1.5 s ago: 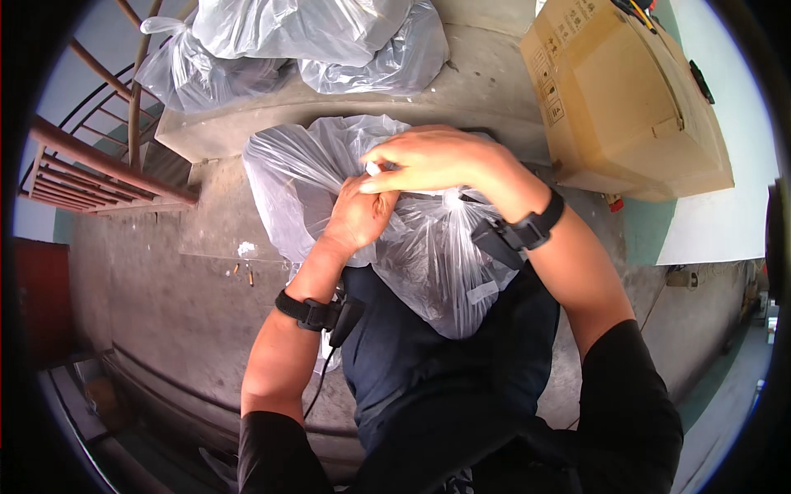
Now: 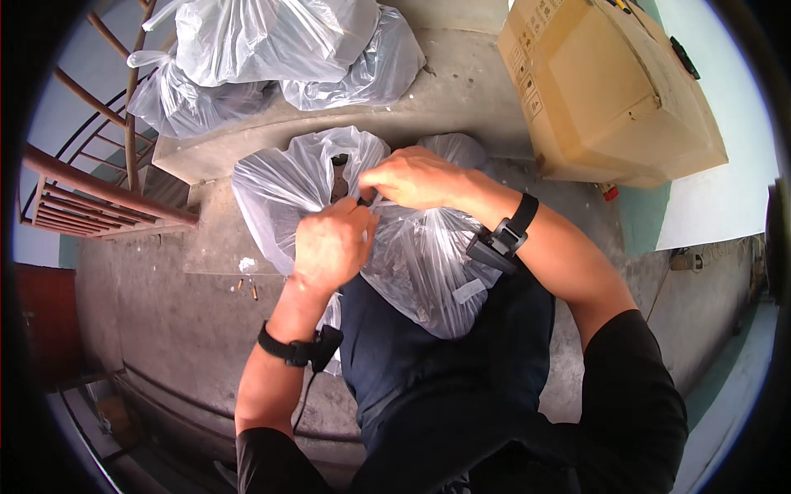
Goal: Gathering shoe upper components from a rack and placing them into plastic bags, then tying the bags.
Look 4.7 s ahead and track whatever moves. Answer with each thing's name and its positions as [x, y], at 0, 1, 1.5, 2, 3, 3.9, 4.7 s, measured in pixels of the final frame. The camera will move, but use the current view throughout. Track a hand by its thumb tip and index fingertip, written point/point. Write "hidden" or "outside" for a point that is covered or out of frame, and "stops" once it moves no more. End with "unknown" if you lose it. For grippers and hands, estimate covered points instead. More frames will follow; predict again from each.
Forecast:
bundle of filled translucent plastic bags: [377, 222] [359, 229] [358, 231] [366, 230] [352, 220] [371, 222] [368, 224]
left hand: [375, 226]/[362, 231] [358, 243]/[370, 266] [319, 193]/[336, 200] [368, 207]/[368, 210] [383, 216]/[371, 219] [377, 214]/[373, 208] [364, 209]/[357, 212]
right hand: [379, 187]/[376, 190] [340, 193]/[332, 200] [356, 216]/[351, 210] [364, 190]/[359, 195] [372, 203]/[342, 198] [395, 213]/[407, 211] [381, 205]/[379, 200]

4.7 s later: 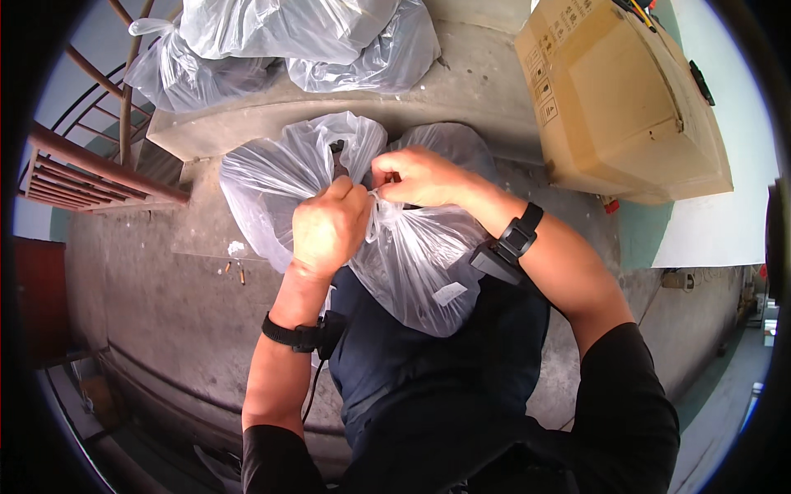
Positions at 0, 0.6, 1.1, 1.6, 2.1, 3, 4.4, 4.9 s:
bundle of filled translucent plastic bags: [368, 216] [374, 220] [374, 228] [212, 310] [229, 371] [203, 373] stops
large filled white plastic bag: [287, 25] [287, 25] [287, 25] [287, 25] [287, 25] outside [266, 211] [273, 215]
left hand: [365, 199]/[358, 203] [380, 228]/[379, 185] [370, 202]/[368, 189] [155, 331]/[149, 317] [193, 387]/[191, 383] [234, 247]/[236, 225] [189, 233]/[197, 227] [249, 169]/[248, 160]
right hand: [382, 197]/[380, 191] [473, 166]/[482, 137] [468, 260]/[478, 231] [277, 249]/[278, 200] [459, 172]/[449, 176] outside [176, 143]/[190, 180] [235, 135]/[239, 129]

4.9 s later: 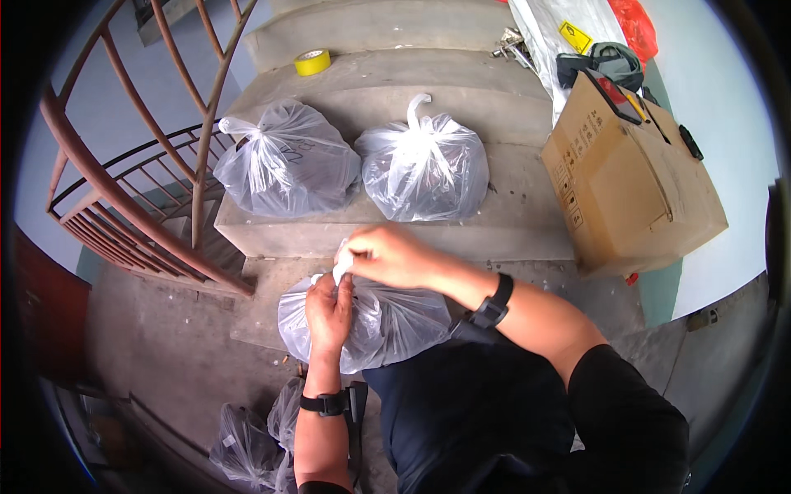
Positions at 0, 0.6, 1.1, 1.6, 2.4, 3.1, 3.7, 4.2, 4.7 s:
small filled plastic bag with long handle: [424, 169] [427, 170] [425, 203] [459, 228] [482, 270] [483, 267] [474, 270] [475, 260] [469, 303]
left hand: [345, 280]/[340, 271] [331, 273]/[335, 271] [330, 275]/[334, 268] [334, 282]/[342, 280] [341, 285]/[347, 280] [340, 288]/[345, 282] [358, 290]/[357, 285] [359, 287]/[332, 249] [361, 299]/[359, 304]
right hand: [348, 255]/[347, 248] [387, 144]/[388, 148] [323, 284]/[344, 281] [324, 258]/[340, 257] [570, 271]/[562, 275] [559, 293]/[554, 298] [370, 294]/[350, 278] [341, 271]/[340, 265] [294, 211]/[275, 186]

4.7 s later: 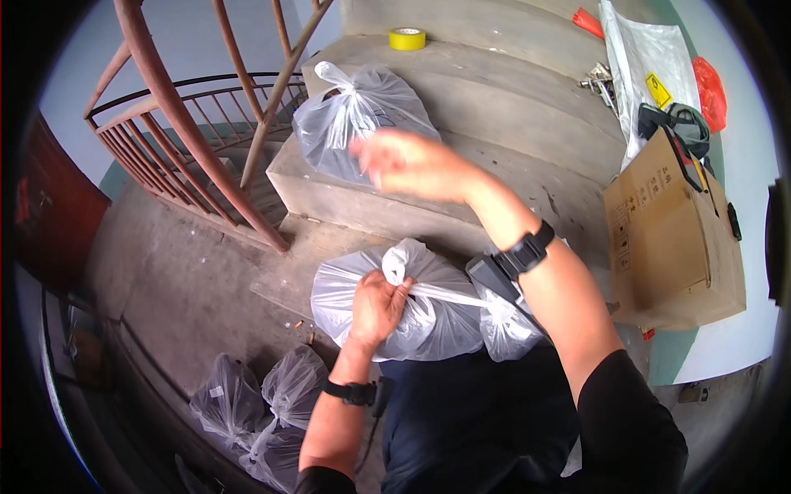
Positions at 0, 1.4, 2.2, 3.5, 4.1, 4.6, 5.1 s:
large filled white plastic bag: [402, 306] [403, 319] [416, 304] [414, 317] [408, 317] stops
small filled plastic bag with long handle: [513, 315] [533, 286] stops
filled plastic bag with marker writing: [358, 117] [324, 219] [328, 218] [329, 218] [334, 221] [332, 221] [322, 222]
left hand: [409, 285]/[404, 289] [398, 298]/[396, 297] [387, 277]/[378, 288] [348, 314]/[359, 299] [371, 262]/[372, 284] [387, 282]/[385, 256] [376, 281]/[375, 288]
right hand: [376, 178]/[359, 147] [378, 273]/[369, 278] [392, 326]/[386, 317] [408, 273]/[409, 269] [396, 270]/[389, 284] [387, 277]/[390, 287] [399, 281]/[392, 291]

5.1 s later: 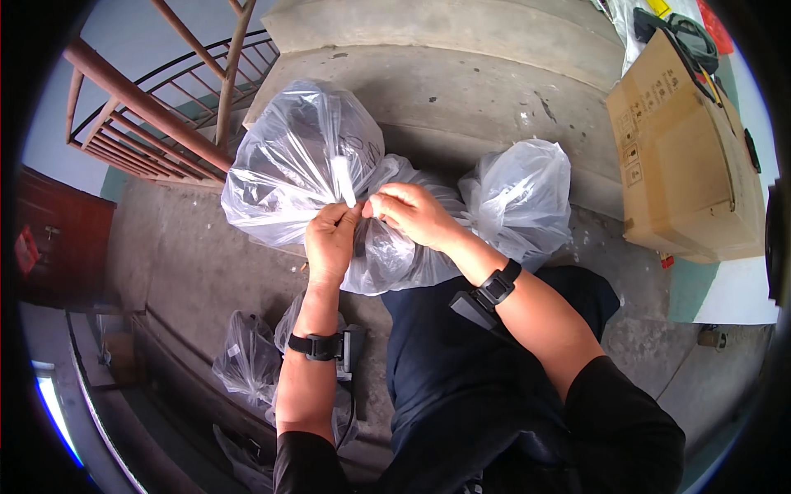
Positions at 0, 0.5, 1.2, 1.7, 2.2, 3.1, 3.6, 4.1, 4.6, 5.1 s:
large filled white plastic bag: [393, 245] [393, 231] [397, 239] [400, 240] [402, 239] [406, 242] [408, 246] [394, 228] stops
left hand: [357, 206]/[359, 214] [343, 208]/[342, 212] [356, 204]/[362, 215] [360, 209]/[356, 202] [362, 198]/[358, 202] [356, 203]/[352, 198] [359, 231]/[349, 238] [346, 281]/[346, 290] [456, 359]/[450, 359] [464, 419]/[460, 417]
right hand: [376, 202]/[373, 214] [372, 220]/[371, 215] [377, 218]/[385, 215] [378, 207]/[386, 205] [370, 192]/[356, 186] [366, 190]/[363, 185] [371, 197]/[368, 191] [472, 213]/[471, 201] [559, 358]/[563, 352] [564, 431]/[561, 422]

